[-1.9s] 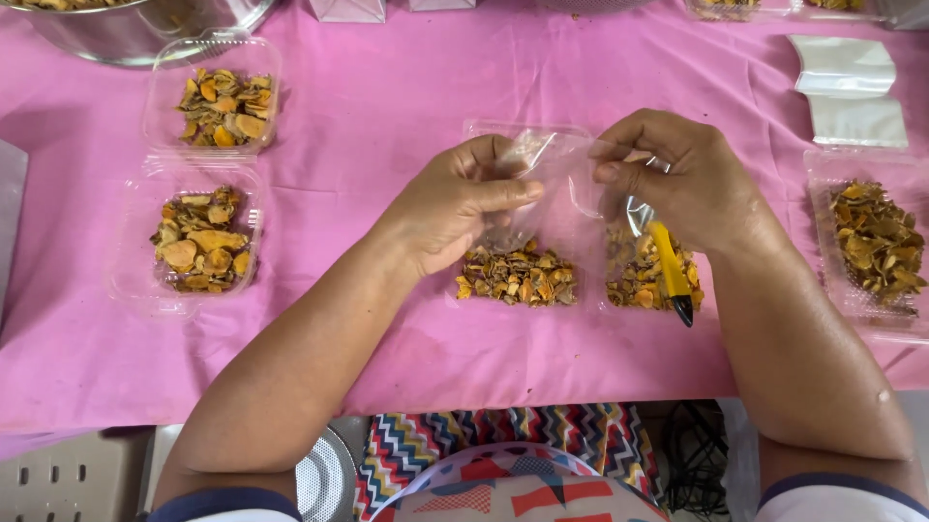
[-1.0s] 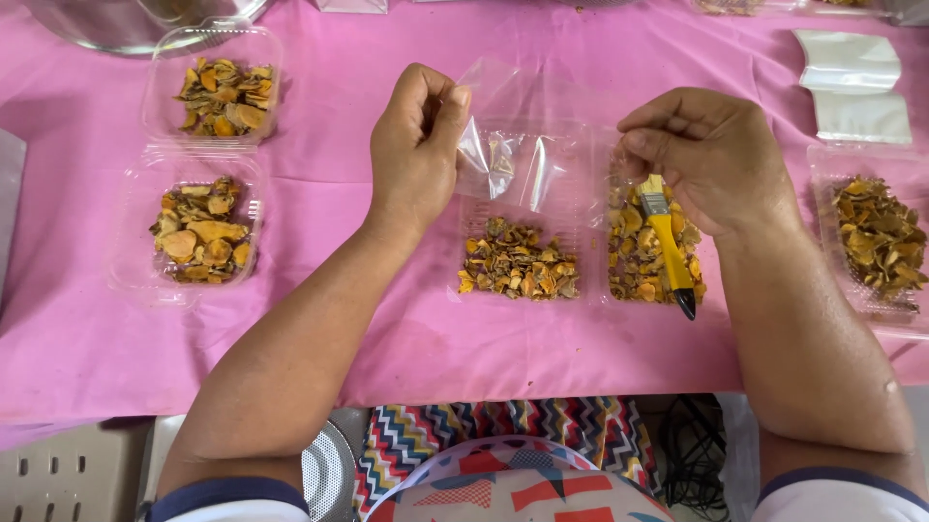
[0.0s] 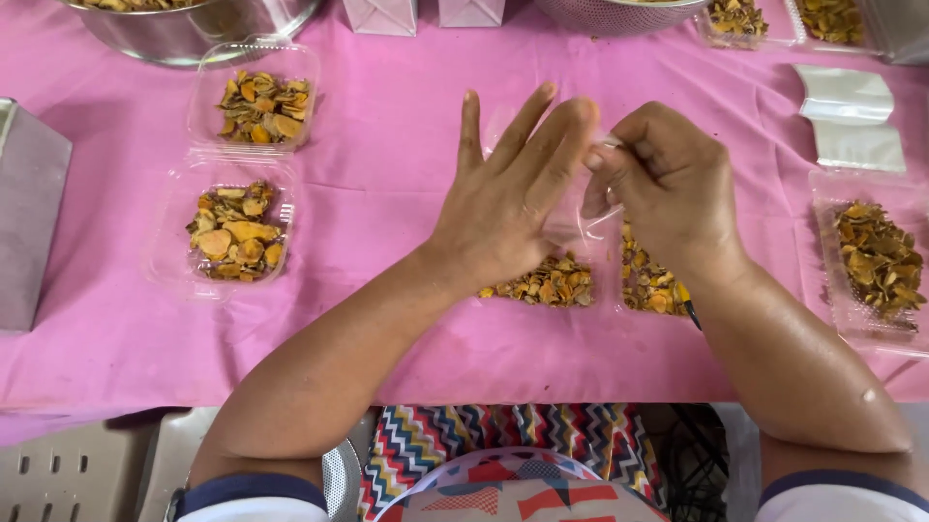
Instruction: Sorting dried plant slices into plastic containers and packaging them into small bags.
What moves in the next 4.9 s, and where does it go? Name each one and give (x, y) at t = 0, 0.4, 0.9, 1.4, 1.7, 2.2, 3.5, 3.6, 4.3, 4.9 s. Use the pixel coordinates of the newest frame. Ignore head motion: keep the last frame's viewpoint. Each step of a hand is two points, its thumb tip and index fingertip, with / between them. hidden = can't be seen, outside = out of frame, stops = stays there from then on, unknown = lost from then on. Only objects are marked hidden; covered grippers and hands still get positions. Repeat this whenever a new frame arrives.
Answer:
small clear plastic bag: (578, 181) (561, 178) (591, 160) (605, 176) (596, 184) (598, 146) (567, 172) (552, 183) (599, 113) (574, 186)
left hand: (604, 258)/(574, 108) (538, 212)/(550, 88) (551, 161)/(591, 118) (587, 274)/(614, 139) (581, 239)/(557, 102) (514, 159)/(543, 88) (519, 132)/(540, 103) (520, 129)/(547, 102) (585, 211)/(547, 57) (517, 164)/(557, 95)
right hand: (591, 158)/(604, 167) (603, 195)/(587, 161) (591, 167)/(599, 143) (598, 173)/(601, 176) (612, 170)/(595, 140) (638, 151)/(656, 129) (646, 158)/(638, 135) (651, 176)/(635, 161) (721, 185)/(645, 82) (738, 160)/(570, 129)

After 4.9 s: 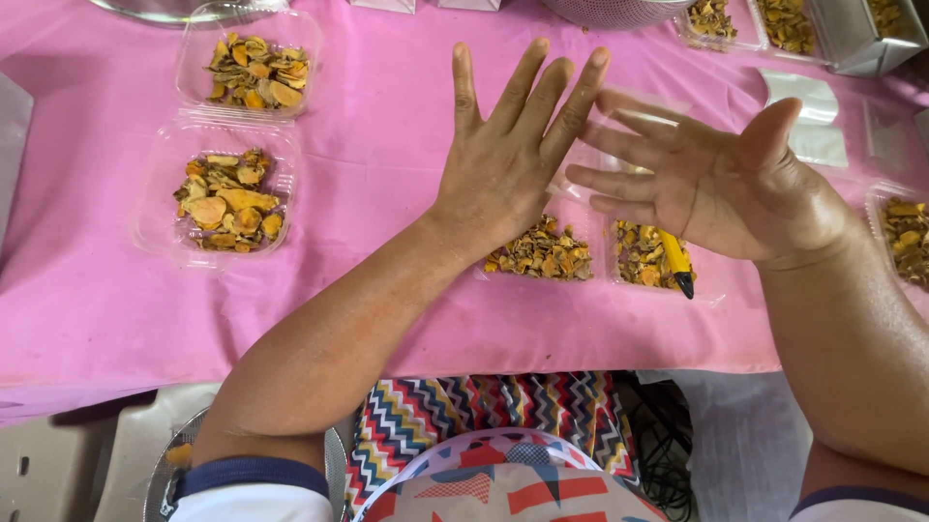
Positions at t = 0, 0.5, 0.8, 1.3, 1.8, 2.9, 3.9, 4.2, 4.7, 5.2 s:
small clear plastic bag: (602, 152) (545, 107) (544, 126) (554, 135) (558, 166) (550, 176) (555, 168) (559, 163) (563, 133) (547, 142)
left hand: (535, 137)/(591, 65) (511, 145)/(524, 22) (519, 176)/(523, 72) (535, 200)/(544, 94) (555, 234)/(576, 133) (544, 243)/(596, 116) (550, 237)/(587, 101) (562, 230)/(578, 75) (558, 202)/(555, 47) (532, 197)/(540, 55)
right hand: (783, 114)/(601, 98) (661, 169)/(643, 126) (566, 260)/(533, 211) (612, 151)/(616, 93) (621, 116)/(602, 119) (650, 125)/(586, 136) (603, 130)/(600, 58) (608, 139)/(599, 80) (638, 138)/(638, 95) (584, 189)/(573, 181)

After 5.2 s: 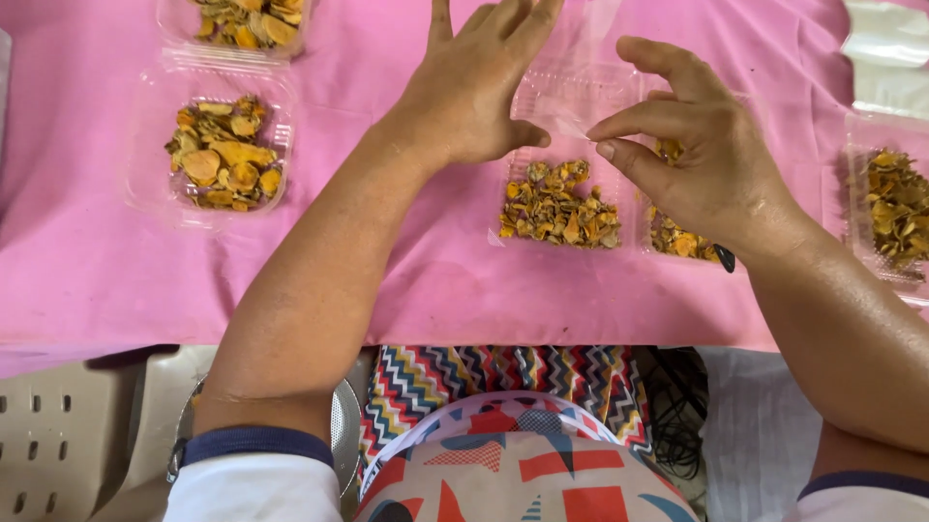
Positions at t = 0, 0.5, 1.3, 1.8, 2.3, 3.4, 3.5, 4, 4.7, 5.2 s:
small clear plastic bag: (566, 87) (560, 98) (565, 100) (566, 91) (536, 75) (555, 92) (555, 92) (559, 98) (560, 108) (550, 108)
handful of dried yellow slices: hidden (569, 208) (640, 102) (595, 72) (518, 119) hidden hidden hidden hidden hidden
handful of dried yellow slices: hidden hidden hidden hidden hidden (623, 124) (647, 88) (632, 74) (614, 85) (546, 120)
left hand: (547, 152)/outside (523, 175)/(577, 26) (519, 180)/(561, 22) (556, 171)/(571, 10) (567, 90)/(540, 7) (539, 149)/outside (542, 159)/outside (547, 170)/outside (553, 171)/outside (558, 161)/outside
right hand: (607, 146)/(594, 136) (584, 236)/(546, 197) (641, 113)/(627, 78) (600, 85)/(592, 42) (704, 3)/outside (617, 134)/(603, 111) (645, 99)/(641, 68) (620, 84)/(603, 60) (612, 93)/(598, 65) (593, 62)/(582, 33)

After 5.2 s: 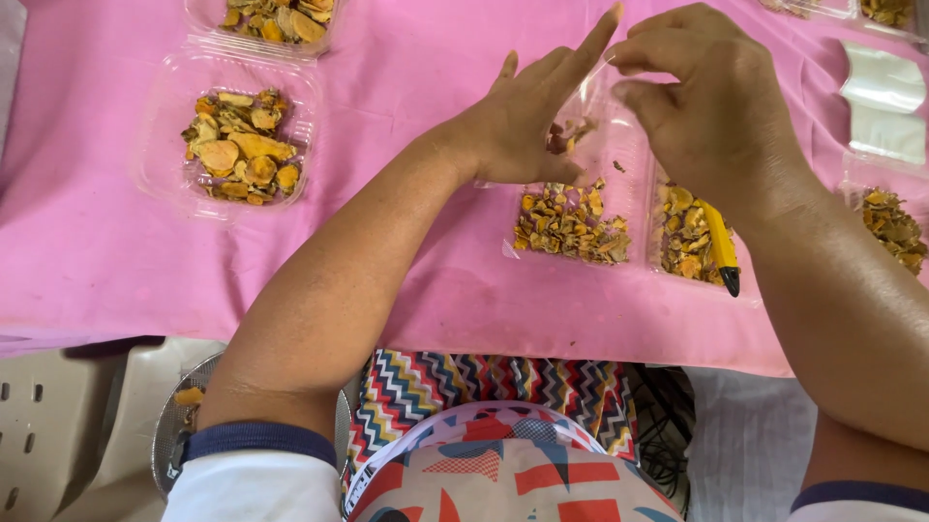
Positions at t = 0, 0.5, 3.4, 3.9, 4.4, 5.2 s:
small clear plastic bag: (573, 123) (558, 114) (620, 17) (640, 11) (652, 29) (573, 65)
left hand: (576, 175)/(610, 14) (598, 104)/outside (570, 55)/(547, 76) (570, 56)/(550, 78) (612, 114)/outside (563, 121)/(551, 32)
right hand: (624, 83)/(616, 54) (604, 111)/(603, 74) (791, 80)/(803, 62) unknown

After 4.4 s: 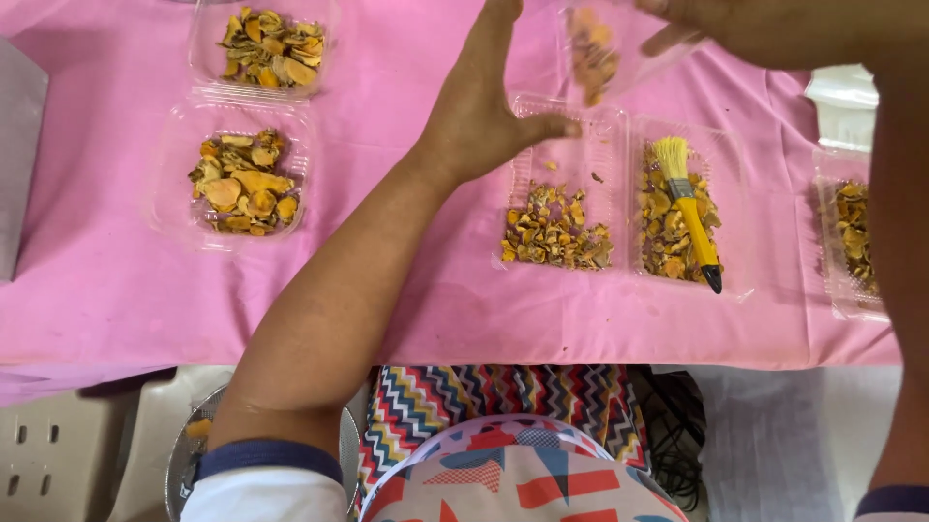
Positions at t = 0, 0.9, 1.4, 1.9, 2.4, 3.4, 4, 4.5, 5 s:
small clear plastic bag: (613, 51) (542, 88) (543, 115) (550, 121) (549, 119) (543, 109) (538, 119) (537, 119) (543, 110)
handful of dried yellow slices: hidden hidden hidden hidden (580, 211) (552, 92) hidden hidden hidden
left hand: (583, 130)/outside (538, 139)/(519, 60) (530, 159)/(532, 14) (539, 171)/(534, 10) (541, 177)/outside (544, 163)/outside (540, 142)/(532, 73) (536, 145)/(539, 76) (541, 147)/(514, 4)

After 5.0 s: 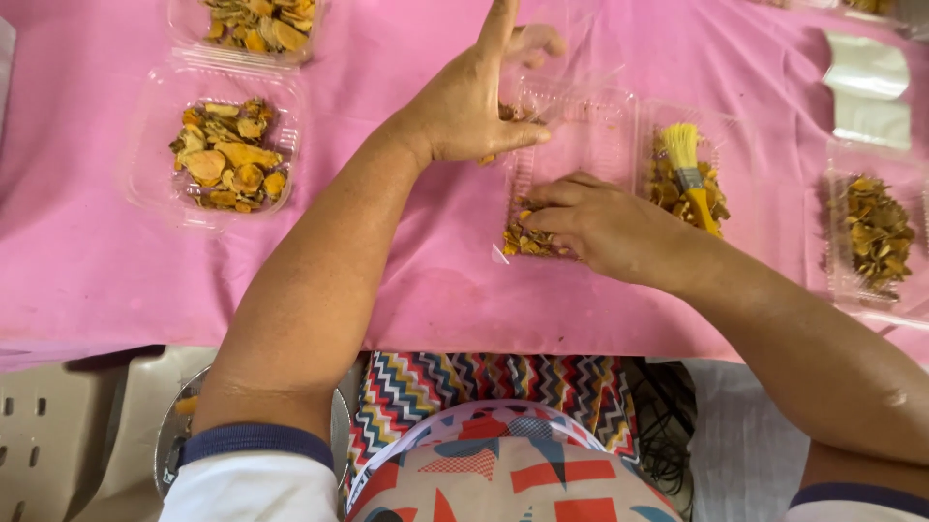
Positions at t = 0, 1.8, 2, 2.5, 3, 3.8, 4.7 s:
handful of dried yellow slices: hidden hidden hidden hidden (578, 210) (575, 204) (604, 49)
left hand: (545, 134)/outside (539, 124)/(542, 67) (540, 121)/(539, 60) (548, 122)/outside (543, 126)/outside (543, 137)/outside (545, 139)/outside
right hand: (560, 235)/(520, 224) (649, 149)/(625, 112) (616, 241)/(556, 205) (622, 232)/(541, 211) (588, 234)/(556, 220) (575, 216)/(551, 197) (585, 67)/(583, 16)

